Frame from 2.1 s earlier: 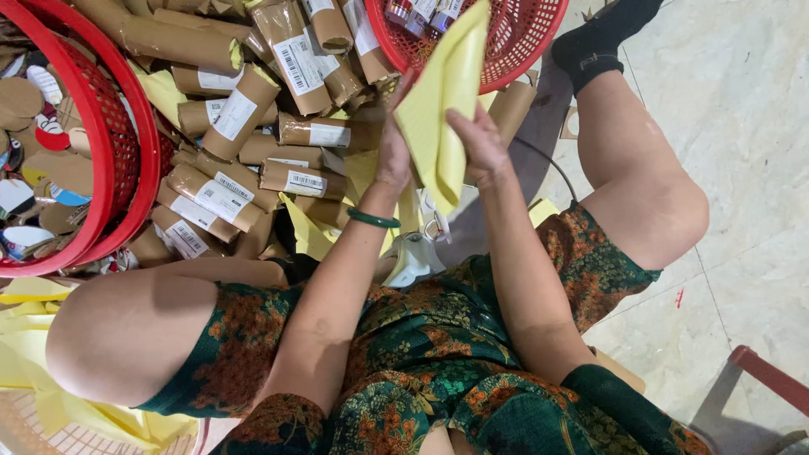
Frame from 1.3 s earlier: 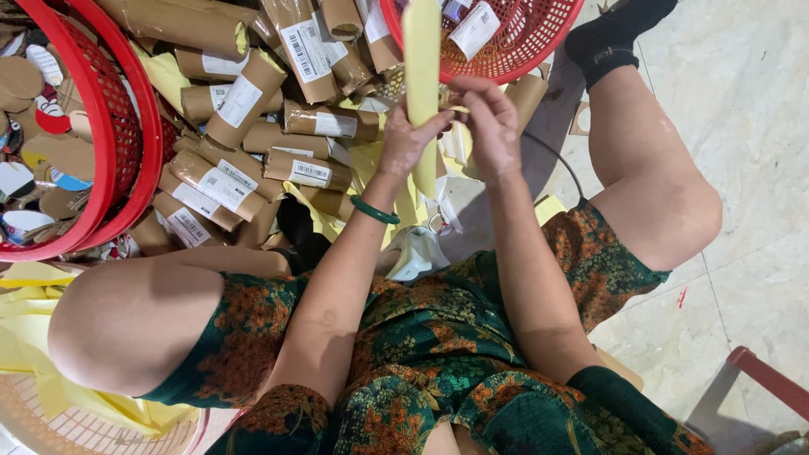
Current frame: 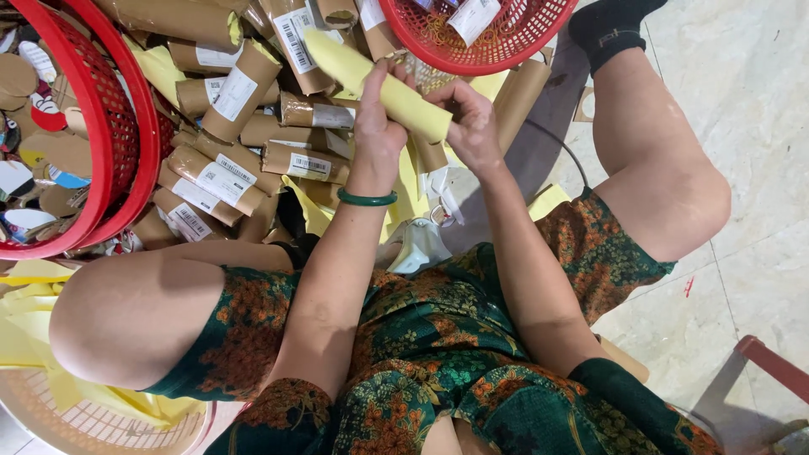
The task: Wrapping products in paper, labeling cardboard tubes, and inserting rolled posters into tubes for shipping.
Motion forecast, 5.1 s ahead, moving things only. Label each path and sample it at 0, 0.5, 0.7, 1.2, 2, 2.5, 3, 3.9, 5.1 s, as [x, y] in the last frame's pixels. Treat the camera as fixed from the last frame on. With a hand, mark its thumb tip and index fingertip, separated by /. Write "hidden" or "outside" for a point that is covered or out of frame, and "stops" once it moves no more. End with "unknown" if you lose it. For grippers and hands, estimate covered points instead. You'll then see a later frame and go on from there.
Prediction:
rolled yellow paper bundle: [379, 86] [349, 80] [337, 67] [377, 61] [308, 57] [371, 48] [376, 50] [426, 117] [438, 120]
brown cardboard tube: [430, 154] [430, 154] [430, 154] [424, 143] [418, 130] [429, 116] [434, 115] [421, 124] [436, 131]
left hand: [380, 62]/[390, 65] [355, 59]/[357, 60] [364, 50]/[361, 54] [412, 63]/[403, 56] [343, 48]/[326, 47] [412, 65]/[410, 47] [410, 66]/[410, 50] [440, 116]/[423, 85] [426, 123]/[441, 100]
right hand: [424, 114]/[429, 103] [439, 104]/[436, 100] [435, 106]/[439, 109] [428, 105]/[417, 119] [433, 116]/[412, 130] [452, 102]/[423, 111] [457, 99]/[418, 117] [438, 101]/[429, 82] [439, 130]/[448, 108]

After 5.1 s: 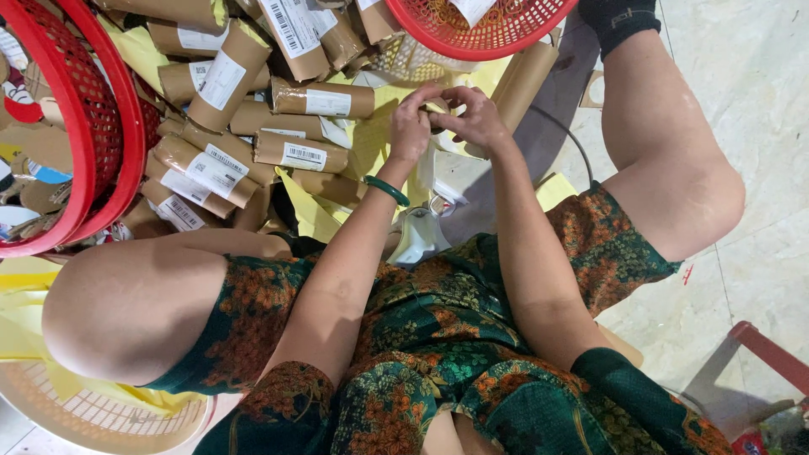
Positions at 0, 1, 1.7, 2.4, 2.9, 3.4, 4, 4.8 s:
brown cardboard tube: [432, 121] [433, 114] [425, 120] [413, 127] stops
white shipping label: [473, 9] outside [435, 59] [414, 81] [414, 82] [452, 90] [447, 80] [423, 95]
left hand: [422, 113]/[438, 90] [417, 150]/[417, 114] [444, 80]/[424, 73] [396, 46]/[390, 48] [396, 50]/[392, 51] [451, 92]/[450, 85] [417, 75]/[415, 79] [414, 98]/[420, 95]
right hand: [435, 120]/[445, 97] [427, 32]/[447, 33] [484, 58]/[458, 69] [453, 97]/[454, 95] [454, 96]/[454, 97] [460, 90]/[461, 89] [466, 94]/[471, 94] [442, 96]/[441, 92]

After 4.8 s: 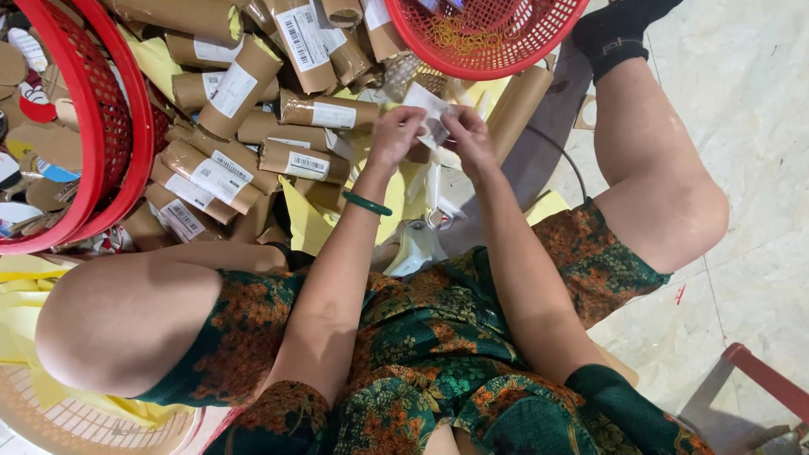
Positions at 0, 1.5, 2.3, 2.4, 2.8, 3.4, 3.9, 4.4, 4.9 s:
brown cardboard tube: [418, 149] [434, 125] [435, 127] [439, 128] [436, 141] [375, 102] [303, 57] [313, 38] [313, 38]
white shipping label: [427, 115] [436, 128] [440, 128] [444, 127] [437, 143] [379, 107] [300, 59] [315, 25] [315, 25]
yellow grid paper sheet: hidden hidden hidden hidden hidden hidden [382, 154] [382, 154] [415, 124]
left hand: [418, 116]/[424, 114] [446, 152]/[437, 144] [447, 154]/[435, 136] [448, 152]/[444, 136] [435, 125]/[455, 134] [359, 87]/[367, 83] [338, 79]/[334, 81] [306, 66]/[287, 66] [418, 127]/[400, 123]
right hand: [446, 115]/[445, 111] [447, 121]/[463, 97] [461, 104]/[464, 110] [461, 103]/[465, 111] [438, 117]/[445, 97] [410, 136]/[410, 130] [392, 105]/[384, 79] [429, 109]/[427, 103] [431, 128]/[436, 116]

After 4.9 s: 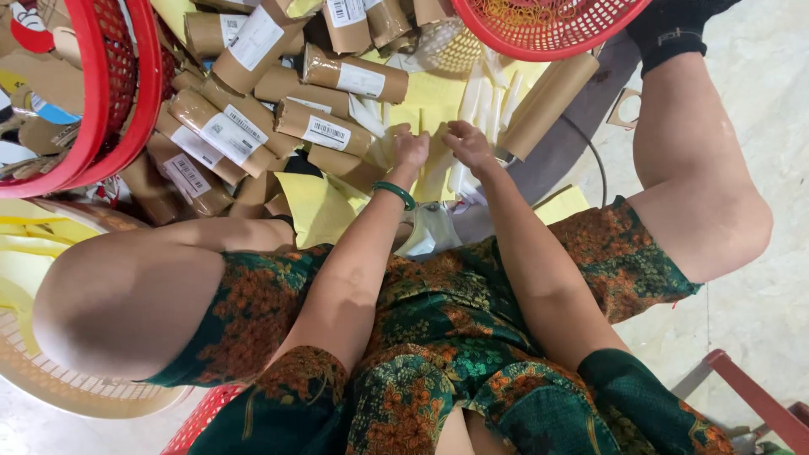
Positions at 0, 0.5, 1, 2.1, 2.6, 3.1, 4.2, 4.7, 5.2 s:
yellow grid paper sheet: [434, 133] [447, 148] [458, 136] [452, 138] [454, 138] [431, 151] stops
left hand: [427, 132]/[409, 126] [447, 137]/[436, 124] [421, 130]/[415, 127] [391, 162]/[392, 151] [408, 136]/[409, 124] [401, 111]/[396, 103] [322, 73]/[301, 31] outside outside
right hand: [444, 136]/[449, 125] [476, 120]/[473, 120] [509, 99]/[503, 87] [509, 113]/[509, 109] [487, 129]/[518, 110] [479, 148]/[514, 108] [328, 34]/[320, 12] outside outside

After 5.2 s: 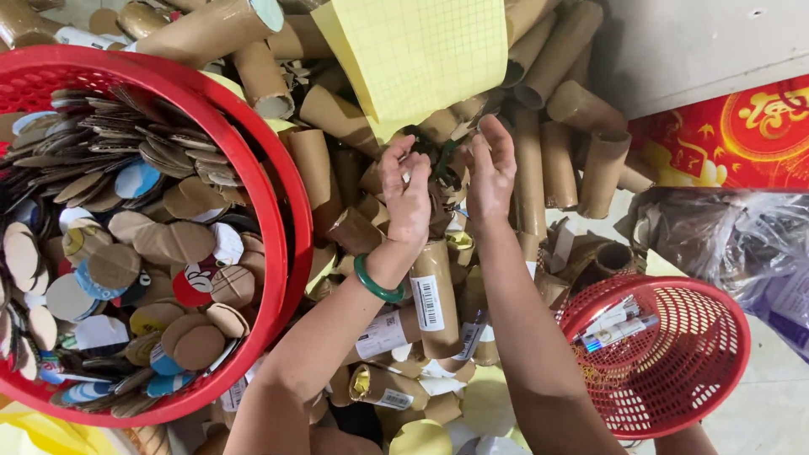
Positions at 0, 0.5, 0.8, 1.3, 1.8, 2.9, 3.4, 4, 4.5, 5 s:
brown cardboard tube: [439, 125] [439, 125] [430, 136] [484, 218] [497, 401] hidden hidden outside stops
brown cardboard tube: [471, 107] [471, 107] [465, 124] [541, 254] outside outside stops
shiny colorful product pack: [619, 332] [619, 332] [619, 332] [619, 332] [619, 332] [608, 340] outside outside [631, 427] [649, 451]
white shipping label: [621, 331] [621, 331] [621, 331] [621, 331] [621, 331] [596, 321] [621, 405] [616, 393] [579, 368] [586, 373]
left hand: [424, 160]/[407, 141] [435, 154]/[425, 134] [440, 155]/[430, 129] [482, 281]/[467, 284] [471, 431]/[458, 373] [550, 418]/[556, 402] [593, 402]/[593, 379] [601, 396]/[601, 383] [585, 391]/[580, 371] [592, 404]/[586, 377]
right hand: [477, 138]/[486, 118] [471, 124]/[491, 98] [455, 133]/[482, 112] [531, 288]/[532, 259] [491, 449]/[496, 406] [569, 311]/[604, 315] [609, 428]/[618, 416] [628, 414]/[637, 417] [625, 393]/[629, 395] [616, 411]/[614, 404]

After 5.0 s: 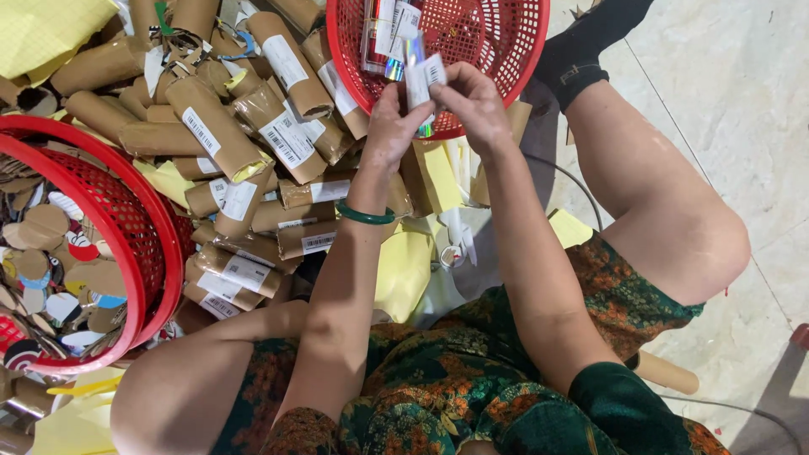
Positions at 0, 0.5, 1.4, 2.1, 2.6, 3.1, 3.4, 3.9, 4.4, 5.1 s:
yellow grid paper sheet: [437, 174] [437, 174] [437, 174] [435, 150] [408, 147] [351, 139] [343, 145] [357, 134] [375, 126] [374, 121]
shiny colorful product pack: [418, 86] [364, 90] [372, 127] [360, 159] [354, 169] [323, 160] [315, 167] [350, 155] [361, 153] [371, 144]
white shipping label: [425, 81] [419, 93] [429, 20] stops
left hand: [429, 101]/[419, 84] [396, 97]/[382, 79] [380, 121]/[383, 120] [378, 144]/[374, 142] [388, 147]/[384, 141] [377, 142]/[352, 124] [376, 146]/[346, 124] [406, 164]/[368, 123] [394, 153]/[392, 137] [387, 151]/[347, 124]
right hand: [435, 86]/[436, 82] [440, 95]/[446, 92] [447, 74]/[444, 71] [442, 160]/[448, 151] [429, 158]/[419, 154] [433, 108]/[393, 107] [427, 111]/[387, 105] [416, 112]/[397, 112] [432, 101]/[413, 95] [416, 113]/[415, 95]

